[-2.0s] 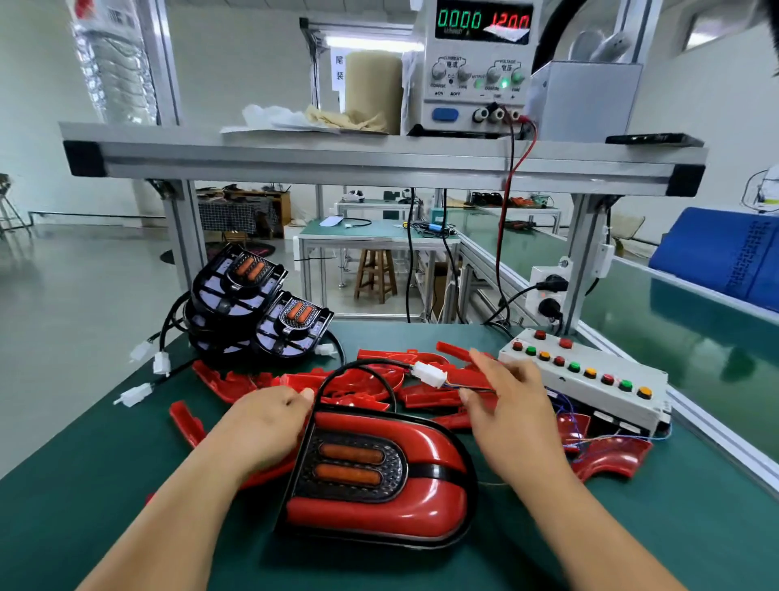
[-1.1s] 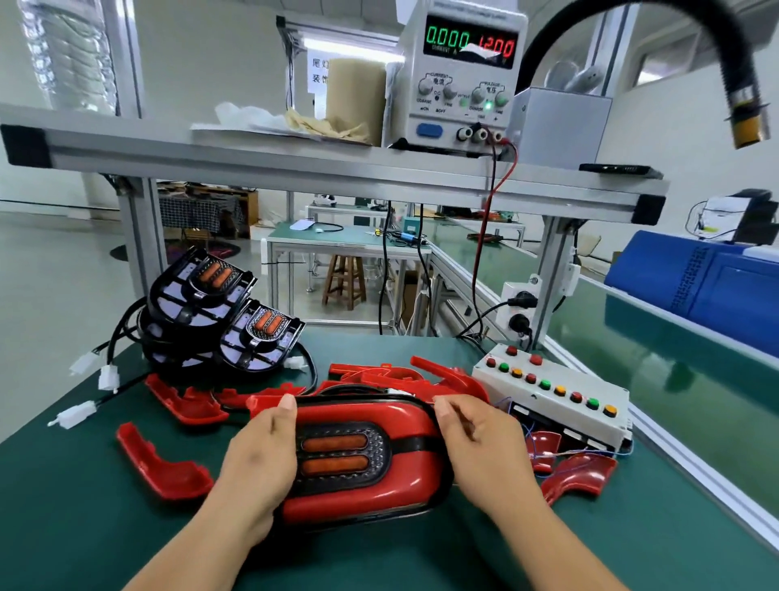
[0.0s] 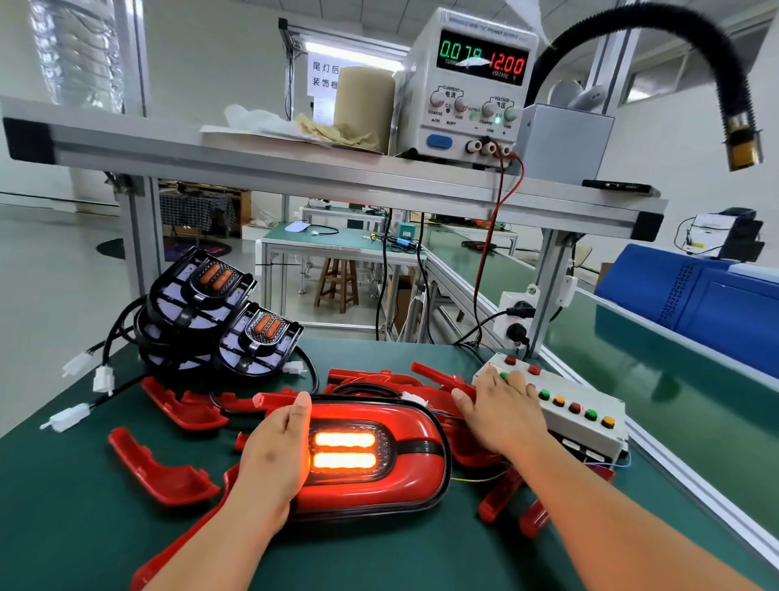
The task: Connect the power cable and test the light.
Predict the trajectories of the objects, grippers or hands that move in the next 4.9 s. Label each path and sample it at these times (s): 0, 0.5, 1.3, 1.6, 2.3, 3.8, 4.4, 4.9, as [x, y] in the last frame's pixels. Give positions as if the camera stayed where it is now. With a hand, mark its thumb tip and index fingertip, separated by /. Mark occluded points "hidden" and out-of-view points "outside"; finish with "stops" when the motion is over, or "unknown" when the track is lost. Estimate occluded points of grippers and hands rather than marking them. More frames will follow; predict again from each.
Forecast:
left hand: [300, 387]/[301, 434] [296, 386]/[321, 419] [297, 387]/[321, 417] [300, 388]/[309, 416] [299, 387]/[320, 413] [294, 385]/[320, 416] [298, 385]/[320, 423] [295, 387]/[313, 422]
right hand: [455, 384]/[478, 379] [452, 388]/[479, 378] [449, 385]/[477, 383] [446, 388]/[476, 378] [495, 390]/[523, 390] [471, 398]/[508, 378] [491, 401]/[516, 390] [487, 410]/[514, 393]

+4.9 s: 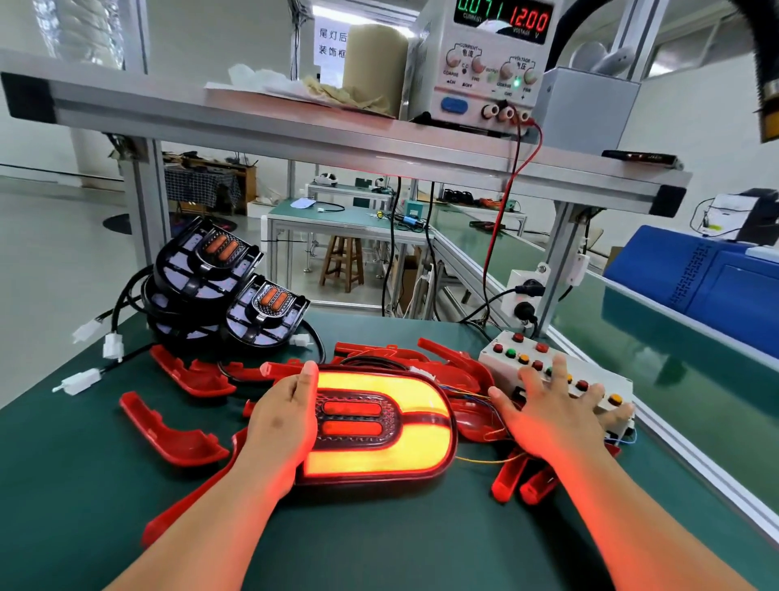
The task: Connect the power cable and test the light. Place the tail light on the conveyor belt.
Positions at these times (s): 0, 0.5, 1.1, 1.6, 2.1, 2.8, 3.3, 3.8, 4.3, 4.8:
white test connector with colored wires: [430, 375] [430, 375] [430, 375] [430, 377] [430, 374] [454, 369] [453, 366] [456, 364] hidden hidden
left hand: [302, 357]/[319, 392] [303, 355]/[323, 387] [307, 357]/[327, 391] [310, 357]/[332, 380] [310, 355]/[314, 415] [323, 356]/[296, 409] [351, 339]/[348, 321] [450, 355]/[447, 358] [415, 323]/[427, 296] [327, 317]/[351, 304]
right hand: [493, 385]/[521, 369] [493, 384]/[522, 368] [501, 373]/[527, 356] [431, 372]/[442, 366] [421, 368]/[429, 366] [447, 367]/[453, 359] [443, 370]/[445, 362] [445, 368]/[439, 356] [437, 367]/[444, 340] [389, 402]/[398, 371]

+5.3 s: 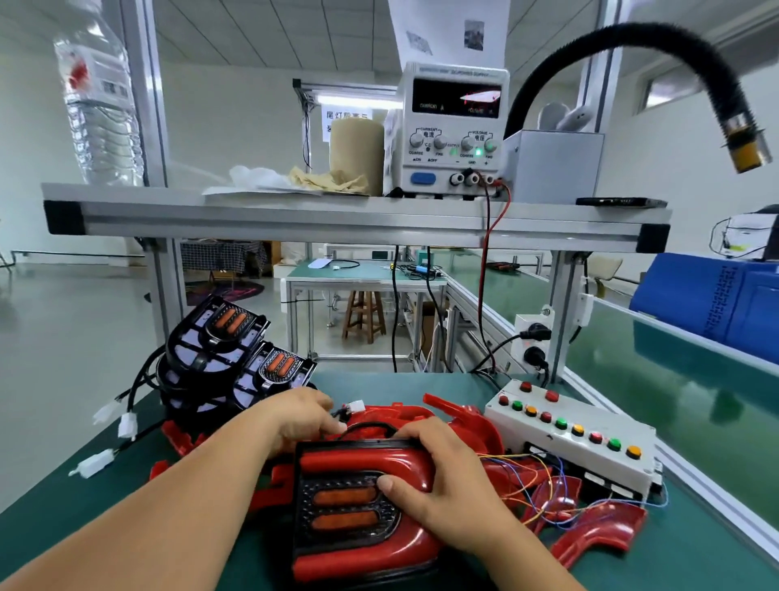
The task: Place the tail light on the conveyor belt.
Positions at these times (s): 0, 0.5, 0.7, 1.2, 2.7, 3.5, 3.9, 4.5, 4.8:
red tail light with cable: [371, 509] [360, 487] [366, 445] [363, 423] outside [741, 402] outside outside outside
left hand: [342, 435]/[332, 416] [353, 402]/[371, 399] [354, 347]/[375, 417] [407, 344]/[394, 389] [769, 412]/outside [707, 409]/[714, 409] [706, 407]/[748, 387] [769, 397]/outside outside
right hand: [377, 478]/[388, 439] [376, 469]/[394, 432] [390, 437]/[412, 390] [392, 426]/[401, 406] outside outside outside outside outside

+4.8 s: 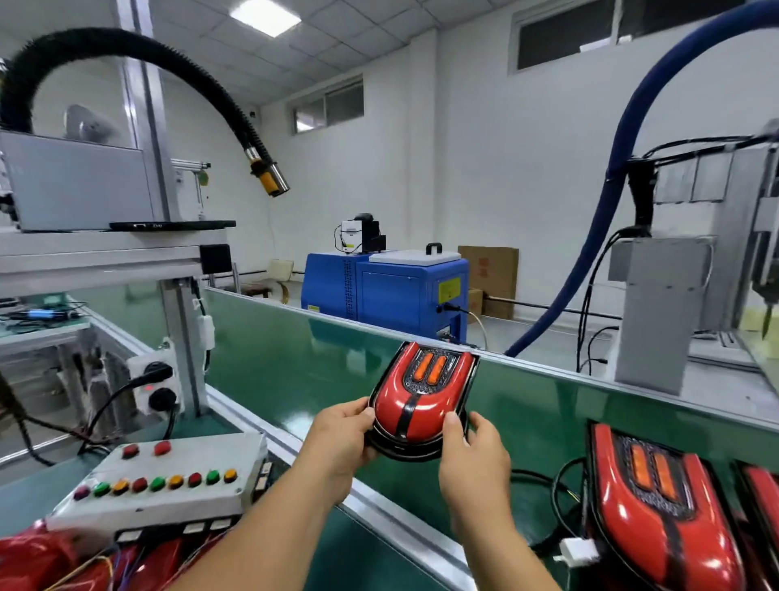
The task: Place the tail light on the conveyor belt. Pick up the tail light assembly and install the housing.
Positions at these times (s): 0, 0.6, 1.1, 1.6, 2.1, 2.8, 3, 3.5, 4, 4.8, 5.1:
red tail light with cable: [421, 397] [674, 449] outside outside outside outside outside outside outside outside hidden
left hand: [373, 416]/[392, 408] [580, 456]/[609, 451] outside outside outside outside outside outside outside [350, 473]/[344, 484] [56, 552]/outside
right hand: [449, 411]/[466, 409] [738, 470]/[740, 452] outside outside outside outside outside outside outside [369, 483]/[398, 562] [78, 556]/outside

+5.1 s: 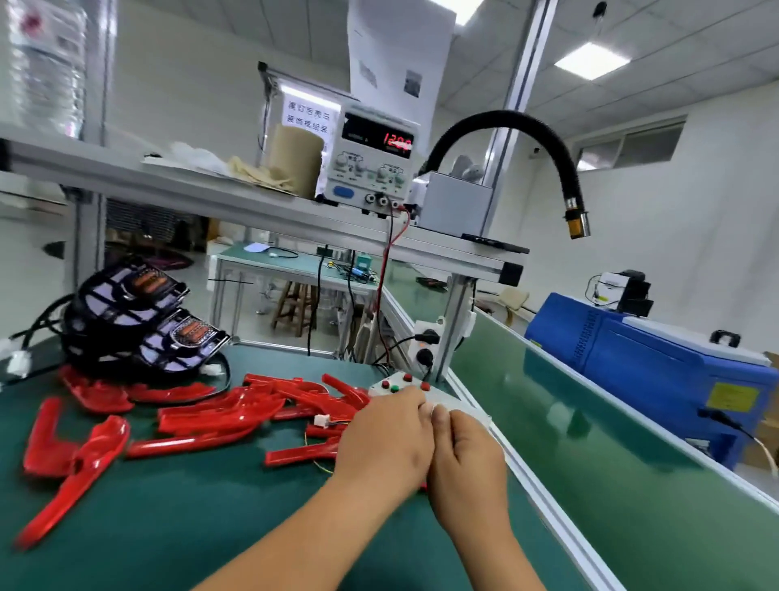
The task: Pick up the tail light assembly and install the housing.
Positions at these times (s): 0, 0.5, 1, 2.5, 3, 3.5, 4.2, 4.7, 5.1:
black tail light assembly: [134, 292] [134, 292] [134, 292] [134, 292] [135, 293] [170, 304] [244, 376] [206, 453] [217, 455]
left hand: [426, 397]/[421, 420] [245, 406]/[244, 431] [230, 433]/[220, 456] [215, 404]/[215, 422] [94, 303]/[74, 317] [177, 344]/[188, 335] [159, 356]/[237, 395] [169, 371]/[200, 403] [174, 403]/[197, 404]
right hand: [436, 405]/[439, 452] [253, 411]/[246, 443] [235, 434]/[233, 463] [226, 440]/[234, 475] [225, 437]/[242, 470] [225, 434]/[242, 472] [318, 391]/[287, 402] [294, 404]/[289, 440] [308, 396]/[293, 440]

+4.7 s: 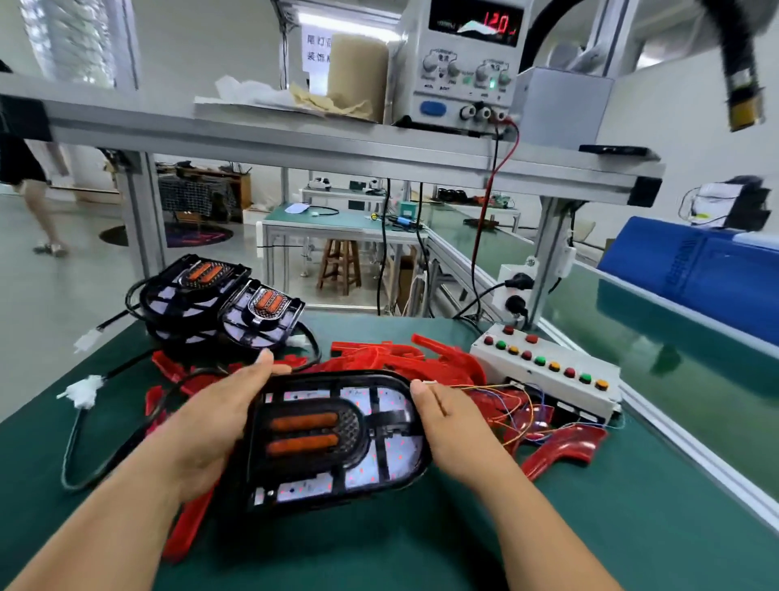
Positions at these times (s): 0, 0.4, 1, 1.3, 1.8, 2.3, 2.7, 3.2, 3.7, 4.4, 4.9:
black tail light assembly: [331, 439] [339, 436] [329, 438] [325, 436] [324, 431] [326, 428] [323, 429] [324, 411] [330, 406] [346, 397] [350, 390]
curved red housing piece: [457, 418] [457, 418] [457, 418] [457, 418] [452, 438] [446, 356] [361, 402] [360, 446] [352, 442] [366, 429] [373, 421]
left hand: [276, 353]/[314, 385] [282, 385]/[305, 384] [279, 372]/[301, 377] [277, 371]/[297, 375] [275, 371]/[297, 378] [274, 367]/[295, 365] [273, 368]/[293, 361] [263, 358]/[287, 359] [272, 356]/[292, 346] [332, 389]/[318, 339] [349, 430]/[305, 328]
right hand: [413, 376]/[416, 418] [429, 365]/[418, 416] [457, 417]/[460, 414] [473, 381]/[470, 390] [463, 427]/[458, 426] [469, 370]/[461, 357] [390, 429]/[377, 373] [402, 382]/[394, 441] [390, 391]/[409, 428] [401, 382]/[383, 390] [400, 384]/[392, 366]

